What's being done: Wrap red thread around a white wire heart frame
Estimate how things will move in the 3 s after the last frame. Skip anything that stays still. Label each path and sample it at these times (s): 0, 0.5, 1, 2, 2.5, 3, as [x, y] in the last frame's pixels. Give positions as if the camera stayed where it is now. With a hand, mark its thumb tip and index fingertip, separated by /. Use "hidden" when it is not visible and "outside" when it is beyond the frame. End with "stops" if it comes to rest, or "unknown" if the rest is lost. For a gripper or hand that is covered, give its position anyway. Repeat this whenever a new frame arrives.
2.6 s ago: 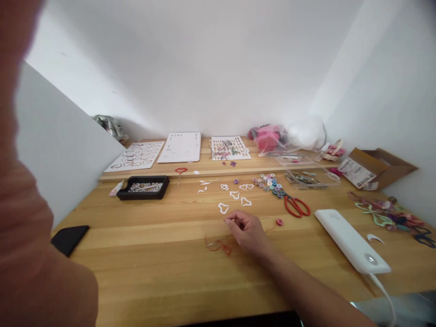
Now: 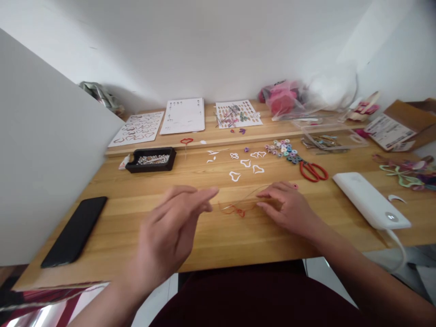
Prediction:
small red thread spool: [296, 187] [296, 187] [294, 192] [291, 207] [299, 198] [316, 192]
red thread strand: [235, 210] [244, 209] [241, 210] [275, 215] [238, 206] [225, 201]
left hand: [196, 216]/[208, 198] [224, 209]/[222, 210] [219, 200]/[216, 206] [281, 190]/[293, 192] [189, 209]/[182, 217] unknown
right hand: [261, 202]/[259, 198] [304, 182]/[299, 177] [280, 200]/[278, 199] [292, 211]/[285, 204] [298, 201]/[296, 199] [314, 193]/[313, 192]

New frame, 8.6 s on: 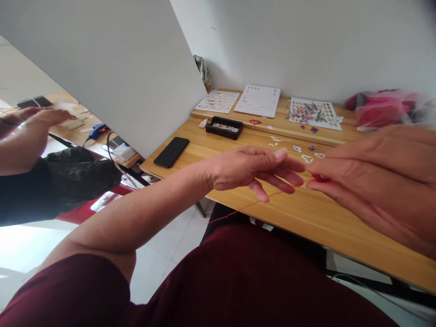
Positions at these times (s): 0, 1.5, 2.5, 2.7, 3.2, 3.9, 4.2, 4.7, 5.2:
red thread strand: [262, 200] [271, 187] [312, 192] [332, 192] [343, 190] [335, 201] [326, 214] stops
left hand: [298, 149]/[308, 173] [258, 183]/[251, 190] [297, 162]/[284, 169] [322, 171]/[308, 181] [335, 165]/[329, 181] [307, 177]/[294, 188] [297, 173]/[289, 181] [283, 168]/[281, 172] [277, 171]/[274, 173]

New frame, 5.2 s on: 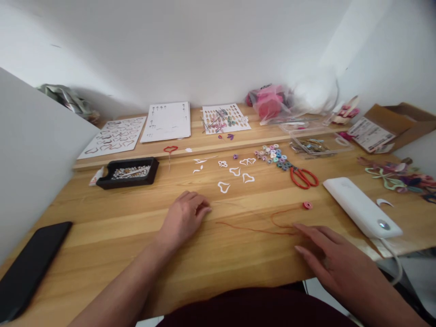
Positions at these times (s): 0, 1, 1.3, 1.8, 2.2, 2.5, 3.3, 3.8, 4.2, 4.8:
thin gold wire: [232, 203] [204, 201] [210, 193] [205, 200] [210, 194] [207, 198] [204, 200] [204, 201] [205, 200] [209, 198]
left hand: [209, 207]/[208, 208] [188, 209]/[183, 214] [192, 208]/[191, 205] [182, 205]/[183, 206] [183, 202]/[185, 205] [186, 197]/[186, 201] [186, 198]/[183, 206] [188, 199]/[186, 206] [187, 197]/[185, 204] [191, 199]/[190, 207]
right hand: [301, 246]/[294, 226] [293, 232]/[289, 215] [290, 227]/[285, 212] [265, 210]/[261, 200] [235, 186]/[235, 186] [226, 200]/[226, 200] [226, 199]/[225, 206] [225, 199]/[223, 205] [226, 201]/[224, 207] [229, 199]/[227, 205]

